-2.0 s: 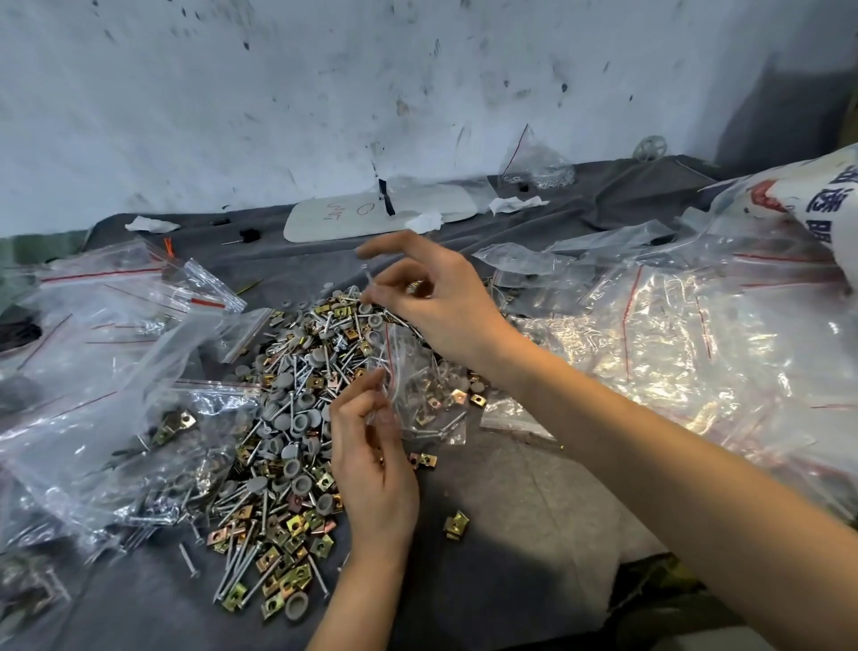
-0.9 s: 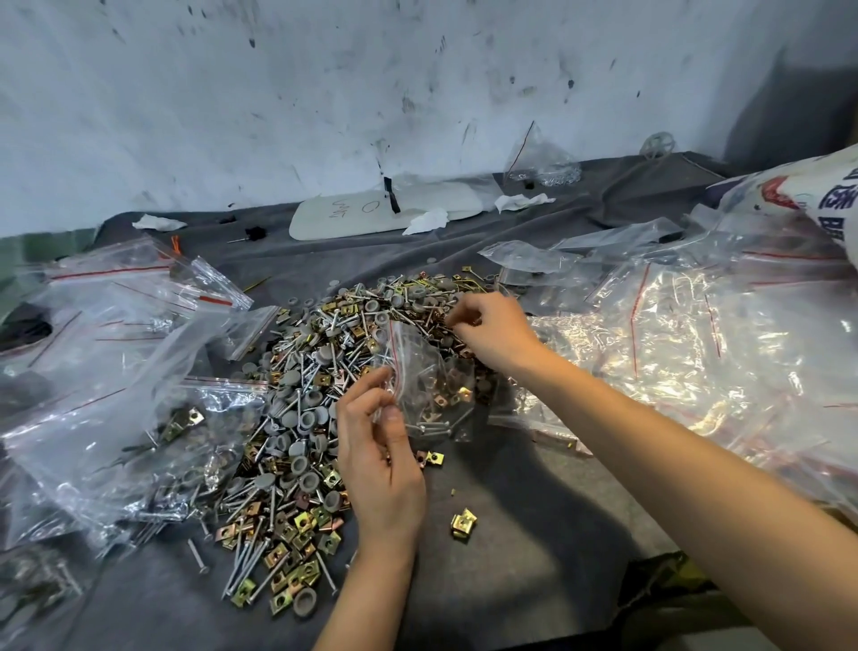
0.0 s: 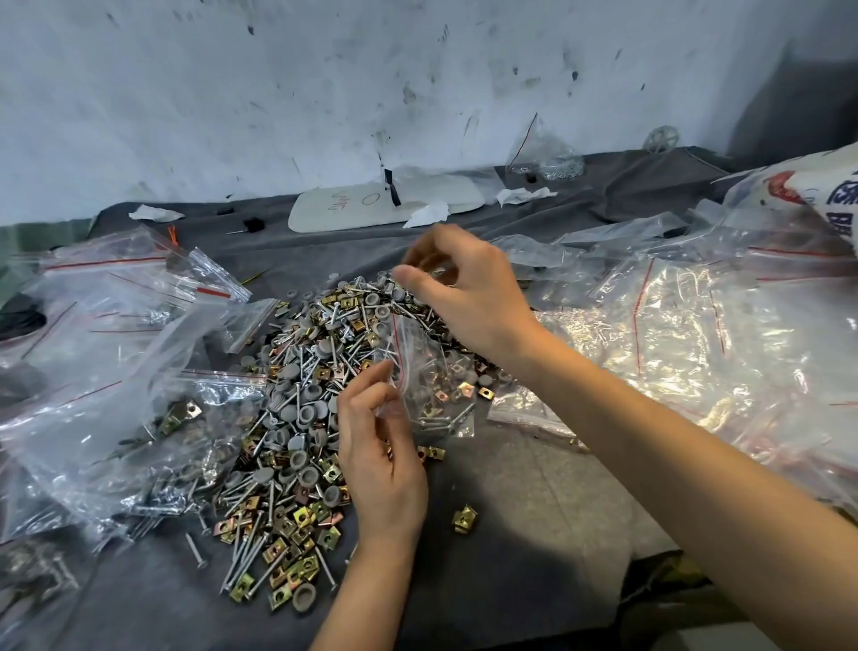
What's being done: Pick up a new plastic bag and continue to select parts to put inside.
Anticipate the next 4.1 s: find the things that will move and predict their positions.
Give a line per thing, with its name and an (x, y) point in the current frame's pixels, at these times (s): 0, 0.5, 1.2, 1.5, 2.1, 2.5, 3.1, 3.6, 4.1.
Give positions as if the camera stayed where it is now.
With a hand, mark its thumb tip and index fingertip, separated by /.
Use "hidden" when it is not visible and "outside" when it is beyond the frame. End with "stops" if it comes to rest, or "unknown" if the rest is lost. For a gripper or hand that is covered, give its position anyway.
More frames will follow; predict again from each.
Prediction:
brass square clip nut: (436, 454) (436, 454) (436, 454) (436, 454) (436, 454) (436, 454) (429, 454) (404, 343) hidden
left hand: (390, 396)/(400, 380) (390, 398)/(397, 380) (393, 397)/(400, 382) (396, 396)/(402, 380) (394, 394)/(401, 384) (394, 397)/(401, 385) (387, 399)/(391, 386) (414, 398)/(421, 384) (402, 400)/(410, 388)
right hand: (392, 267)/(402, 267) (374, 301)/(390, 302) (483, 385)/(481, 380) (466, 355)/(461, 352) (387, 339)/(377, 329) (400, 331)/(386, 330) (436, 451)/(439, 437) (410, 342)/(405, 331) (472, 501)/(461, 474)

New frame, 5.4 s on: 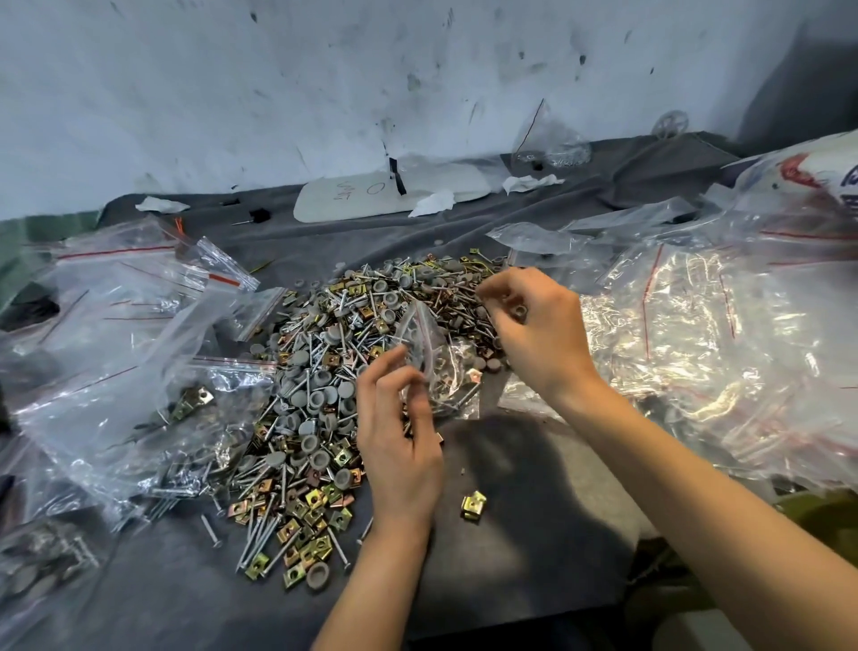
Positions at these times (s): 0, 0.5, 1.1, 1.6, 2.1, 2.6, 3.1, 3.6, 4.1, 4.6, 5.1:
copper-coloured square clip nut: hidden hidden hidden hidden (484, 340) (460, 382) (457, 384) (452, 387) (459, 384) (456, 387) (450, 387)
left hand: (415, 381)/(424, 372) (415, 383)/(422, 371) (413, 381)/(422, 370) (421, 386)/(429, 375) (427, 383)/(415, 348) (456, 394)/(451, 370) (449, 392)/(449, 374) (447, 397)/(443, 390) (449, 392)/(448, 386) (450, 397)/(447, 393) (448, 398)/(444, 399)
right hand: (488, 298)/(474, 285) (512, 364)/(517, 350) (481, 343)/(491, 345) (477, 342)/(482, 341) (479, 343)/(486, 326) (461, 386)/(450, 375) (461, 397)/(452, 377) (459, 390)/(449, 379) (469, 388)/(454, 376) (459, 393)/(457, 381) (454, 393)/(455, 380)

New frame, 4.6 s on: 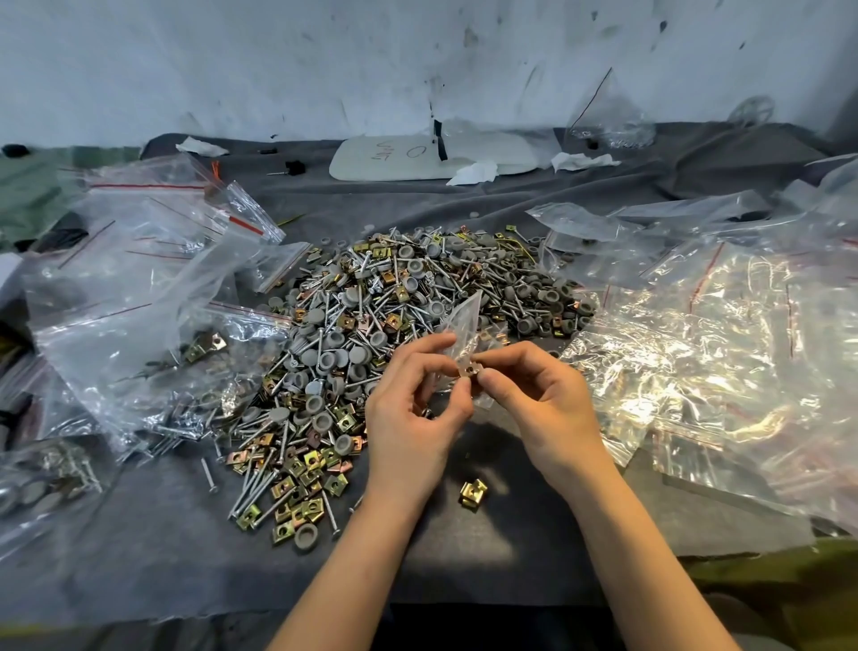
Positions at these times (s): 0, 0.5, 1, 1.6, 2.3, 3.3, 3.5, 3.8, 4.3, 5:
small clear zip bag with red stripe: (466, 341) (465, 339) (471, 336) (481, 338) (476, 353) (488, 377) (484, 379) (477, 380) (419, 361) (432, 377)
copper-coloured square clip nut: (472, 368) (465, 367) (463, 370) (486, 369) (470, 370) (511, 268) (473, 299) (461, 262) hidden hidden
left hand: (464, 377)/(462, 373) (462, 378)/(458, 378) (458, 379)/(457, 381) (473, 371)/(473, 363) (461, 378)/(471, 368) (496, 279)/(501, 266) (464, 308)/(472, 297) (451, 263)/(466, 265) (346, 355)/(355, 344) (390, 361)/(390, 347)
right hand: (474, 375)/(473, 362) (469, 374)/(472, 360) (475, 372)/(475, 361) (478, 388)/(471, 350) (516, 366)/(517, 337) (515, 274)/(526, 277) (504, 316)/(510, 316) (480, 375)/(478, 369) (460, 377)/(461, 379) (407, 323)/(404, 326)

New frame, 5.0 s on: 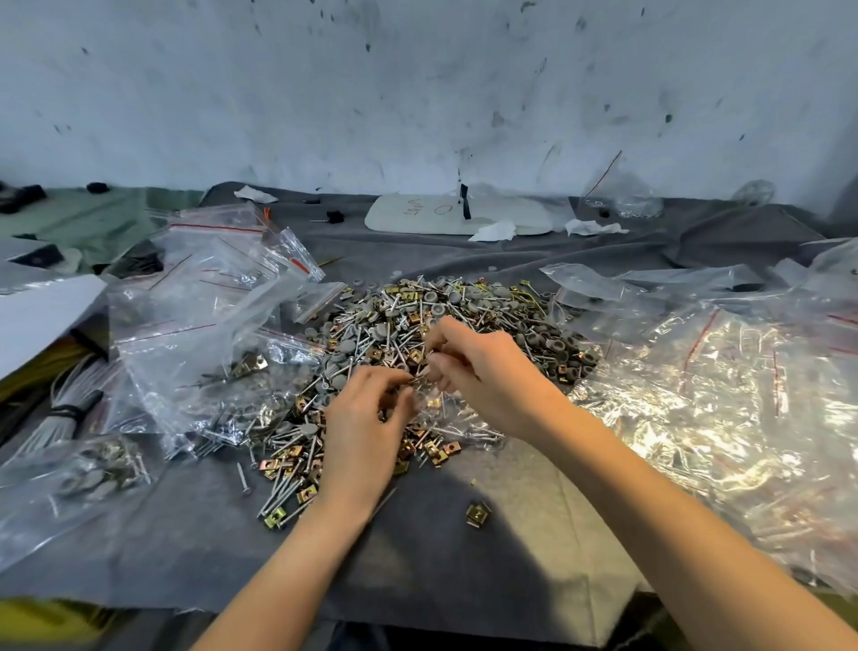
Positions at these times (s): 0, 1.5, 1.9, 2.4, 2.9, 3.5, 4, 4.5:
small clear zip bag with red stripe: (446, 405) (539, 372) (535, 381) (517, 388) (525, 372) (520, 388) (526, 391) (530, 380)
left hand: (411, 389)/(412, 377) (457, 401)/(464, 385) (434, 400)/(450, 386) (463, 378)/(473, 368) (455, 398)/(468, 366) (507, 339)/(495, 333) (535, 375)/(517, 367) (472, 351)/(471, 348)
right hand: (430, 356)/(426, 358) (585, 368)/(587, 359) (576, 377)/(575, 359) (521, 387)/(542, 354) (539, 383)/(553, 340) (543, 387)/(537, 356) (545, 387)/(549, 345) (556, 388)/(564, 341)

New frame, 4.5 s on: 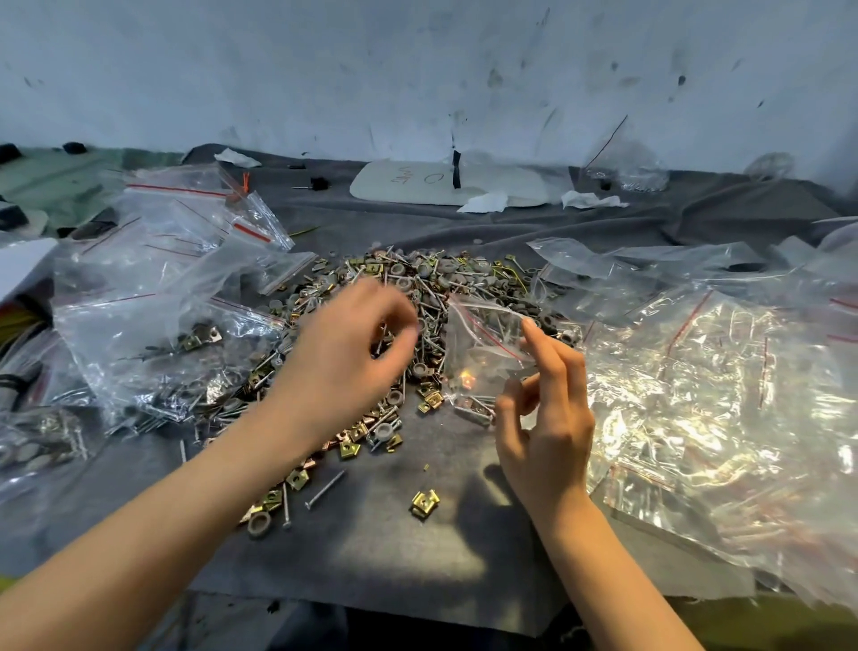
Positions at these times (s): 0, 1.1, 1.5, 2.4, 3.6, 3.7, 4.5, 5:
small clear zip bag with red stripe: (487, 362) (486, 370) (509, 362) (502, 366) (498, 364) stops
left hand: (421, 329)/(422, 325) (487, 346)/(477, 338) (385, 339)/(391, 319) (496, 302)/(506, 275) (467, 336)/(481, 315) (509, 311)/(522, 287) (415, 359)/(430, 348) (472, 295)/(469, 279)
right hand: (515, 372)/(524, 320) (516, 369)/(521, 321) (549, 374)/(559, 324) (533, 374)/(539, 324) stops

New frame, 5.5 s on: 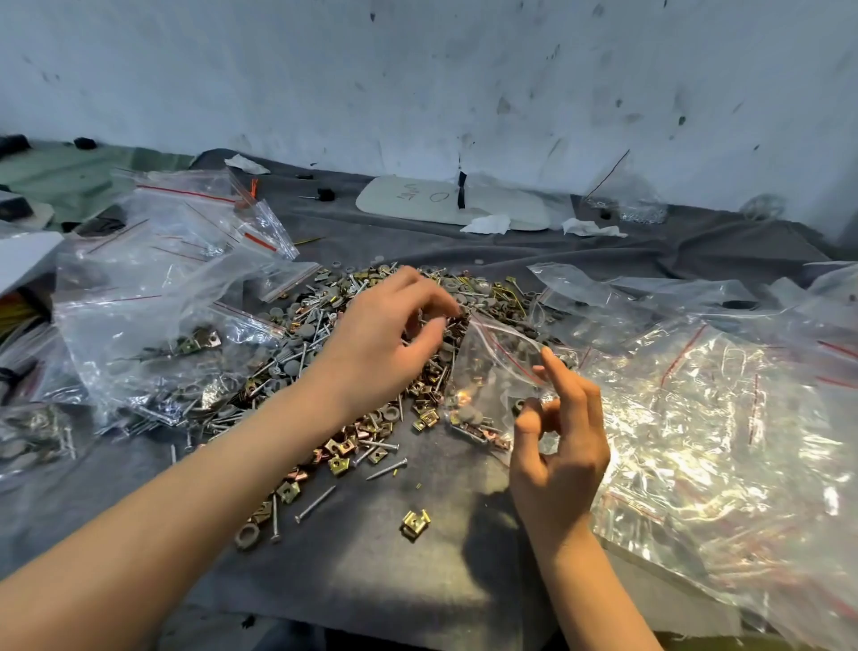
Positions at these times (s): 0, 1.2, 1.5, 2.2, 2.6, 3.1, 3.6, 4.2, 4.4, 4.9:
left hand: (447, 320)/(460, 311) (414, 381)/(415, 377) (414, 402)/(414, 402) (450, 306)/(445, 310) (393, 421)/(400, 410) (379, 416)/(392, 411) (476, 321)/(473, 281) (502, 309)/(501, 293) (432, 366)/(434, 365) (367, 384)/(372, 369)

